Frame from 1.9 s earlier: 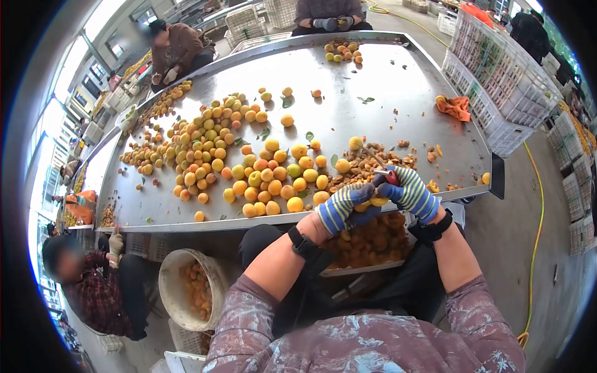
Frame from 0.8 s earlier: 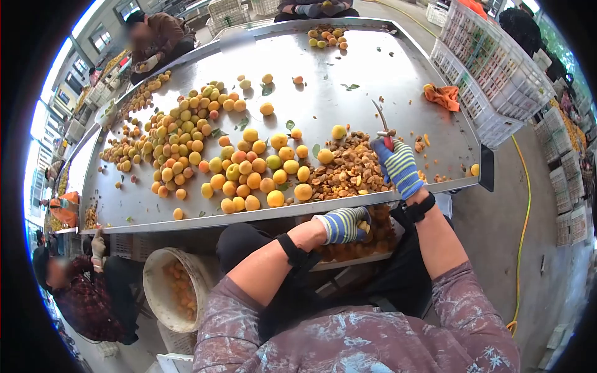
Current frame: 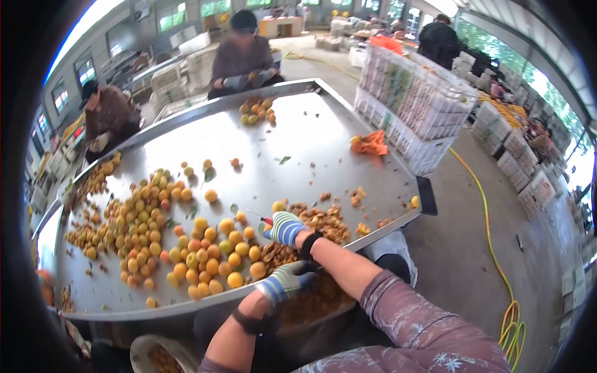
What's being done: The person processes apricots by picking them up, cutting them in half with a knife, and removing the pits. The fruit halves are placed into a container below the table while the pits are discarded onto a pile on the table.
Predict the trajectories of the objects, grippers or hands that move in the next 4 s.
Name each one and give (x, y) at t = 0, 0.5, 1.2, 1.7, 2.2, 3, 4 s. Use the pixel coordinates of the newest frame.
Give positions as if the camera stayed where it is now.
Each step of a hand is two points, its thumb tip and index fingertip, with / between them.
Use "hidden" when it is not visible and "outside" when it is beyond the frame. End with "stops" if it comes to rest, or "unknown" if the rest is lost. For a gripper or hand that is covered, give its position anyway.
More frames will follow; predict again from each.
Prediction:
curved knife with red handle: (264, 220) (286, 231) (260, 229) (267, 227) (270, 229) (263, 235) (279, 241)
reddish-orange apricot: (272, 235) (275, 236) (262, 241) (257, 242) (267, 243) (255, 234) (269, 238)
left hand: (316, 277)/(319, 269) (260, 239)/(270, 235) (246, 234)/(259, 228) (241, 241)/(251, 227) (258, 236)/(262, 229) (240, 231)/(246, 221) (250, 232)/(270, 226)
right hand: (266, 231)/(276, 227) (277, 243)/(284, 234) (269, 240)/(268, 247) (275, 234)/(274, 251) (275, 241)/(281, 244) (277, 234)/(280, 257) (282, 254)/(287, 253)

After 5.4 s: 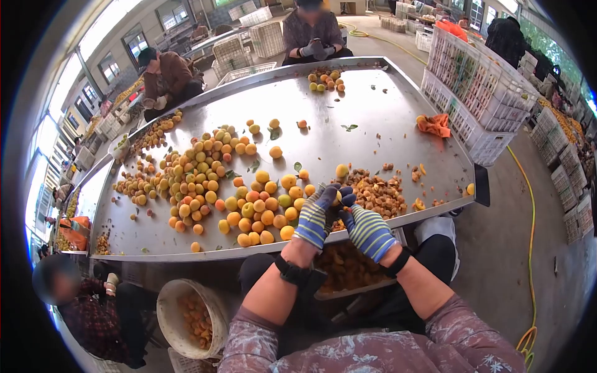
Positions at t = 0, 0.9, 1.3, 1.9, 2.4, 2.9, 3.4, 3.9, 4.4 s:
curved knife with red handle: (345, 208) (346, 197) (354, 187) (362, 188) (386, 155) (386, 157) (381, 157) (385, 172) (401, 164)
reddish-orange apricot: (336, 197) (342, 209) (338, 201) (338, 207) (345, 213) (348, 214) (347, 213) (339, 210) hidden
left hand: (329, 186)/(340, 185) (343, 202)/(350, 201) (327, 198)/(331, 186) (327, 197)/(334, 196) (328, 191)/(350, 206) (335, 191)/(352, 204) (340, 192)/(348, 204) (328, 187)/(344, 198) (361, 259)/(362, 258)
right hand: (344, 214)/(351, 213) (343, 210)/(351, 196) (348, 198)/(355, 195) (350, 192)/(355, 192) (372, 155)/(371, 175) (371, 158)/(366, 177) (367, 157)/(363, 180) (382, 162)/(376, 176) (391, 162)/(387, 177)

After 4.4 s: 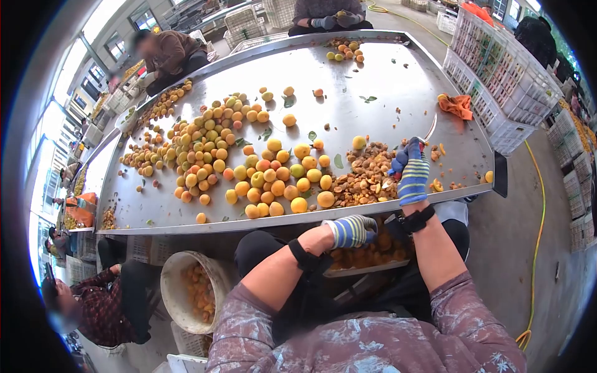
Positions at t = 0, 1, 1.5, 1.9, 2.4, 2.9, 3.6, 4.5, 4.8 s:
curved knife with red handle: (424, 140) (387, 157) (368, 162) (358, 162) (357, 161) (356, 167) (358, 179) (366, 179) (371, 183)
orange apricot: (326, 199) (339, 178) (335, 170) (341, 173) (345, 173) (344, 167) (350, 172) (354, 166) (358, 167)
left hand: (376, 239)/(376, 237) (338, 181)/(338, 164) (327, 168)/(335, 157) (331, 164)/(340, 156) (340, 166)/(340, 156) (333, 162)/(335, 151) (344, 168)/(346, 159) (340, 155)/(364, 159) (356, 168)/(361, 160)
right hand: (414, 137)/(408, 152) (391, 164)/(378, 177) (372, 171)/(365, 184) (361, 170)/(353, 174) (357, 171)/(360, 178) (366, 170)/(364, 194) (360, 189)/(366, 194) (364, 185)/(372, 185) (370, 191)/(374, 190)

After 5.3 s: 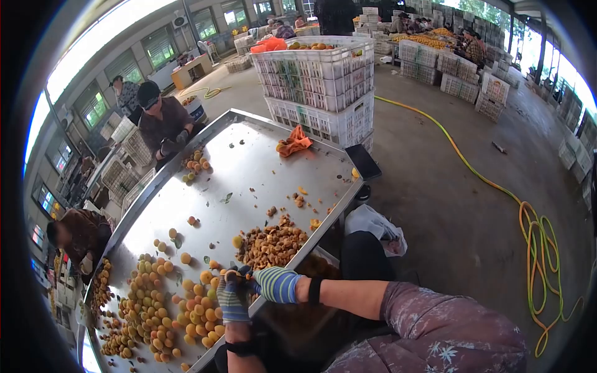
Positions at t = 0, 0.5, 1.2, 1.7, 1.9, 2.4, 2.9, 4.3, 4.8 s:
curved knife with red handle: (248, 277) (249, 277) (248, 280) (246, 254) (245, 261) (227, 238) (226, 233) (237, 269) (254, 256)
orange apricot: (233, 276) (236, 274) (220, 282) (249, 270) (237, 275) (229, 287) (249, 284) (240, 275) hidden
left hand: (236, 275)/(236, 268) (223, 271)/(236, 267) (221, 282)/(221, 277) (243, 279)/(240, 267) (222, 280)/(221, 265) (213, 280)/(229, 276) (231, 275)/(246, 273) (231, 273)/(237, 270) (291, 308)/(293, 297)
right hand: (256, 285)/(259, 283) (254, 285)/(259, 281) (256, 290)/(264, 289) (248, 266)/(248, 264) (248, 273)/(251, 267) (221, 250)/(232, 261) (214, 244)/(225, 256) (239, 281)/(246, 273) (250, 262)/(257, 254)

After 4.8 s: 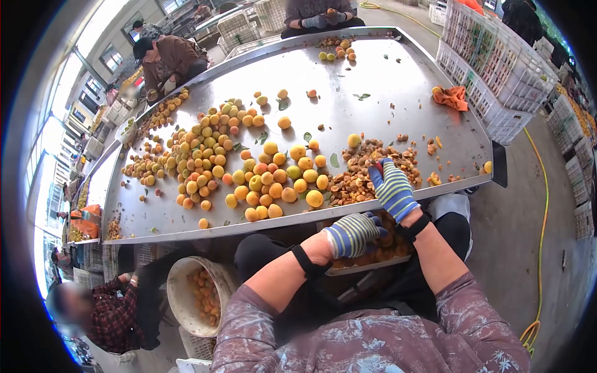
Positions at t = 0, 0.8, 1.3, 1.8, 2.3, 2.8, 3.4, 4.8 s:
curved knife with red handle: (378, 167) (364, 169) (360, 172) (352, 169) (351, 170) (353, 176) (356, 188) (364, 185)
large yellow apricot: (314, 198) (341, 185) (348, 182) (345, 181) (344, 173) (342, 172) (349, 181) (350, 174)
left hand: (373, 241)/(384, 231) (338, 176)/(345, 173) (334, 168)/(354, 172) (336, 169)/(344, 170) (334, 165)/(343, 166) (329, 160)/(339, 161) (344, 166)/(348, 164) (329, 158)/(362, 166)
right hand: (371, 169)/(380, 167) (369, 176)/(367, 185) (361, 182)/(366, 185) (354, 180)/(362, 185) (363, 173)/(362, 193) (356, 187)/(357, 194) (361, 193)/(366, 196) (365, 192)/(371, 186)

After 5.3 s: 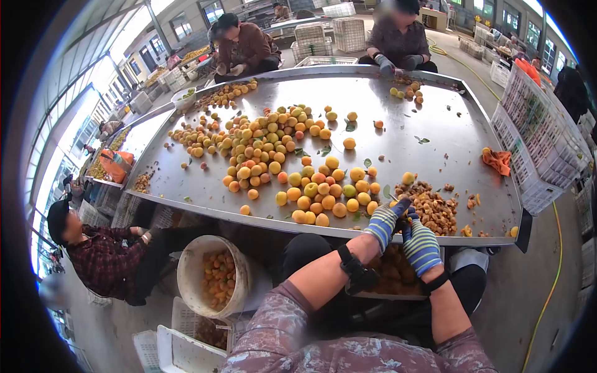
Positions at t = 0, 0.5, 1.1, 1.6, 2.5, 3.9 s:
curved knife with red handle: (407, 216) (407, 219) (428, 204) (429, 207) (465, 188) (427, 203)
large yellow apricot: (399, 207) (402, 208) (417, 208) (413, 223) (421, 231) (415, 230)
left hand: (407, 198)/(409, 203) (402, 198)/(406, 199) (410, 210)/(417, 209) (415, 219)/(422, 214) (422, 223)/(427, 221) (417, 217)/(418, 219)
right hand: (406, 223)/(410, 219) (409, 224)/(404, 239) (423, 209)/(425, 212) (423, 212)/(429, 211) (451, 184)/(443, 196) (421, 211)/(427, 206)

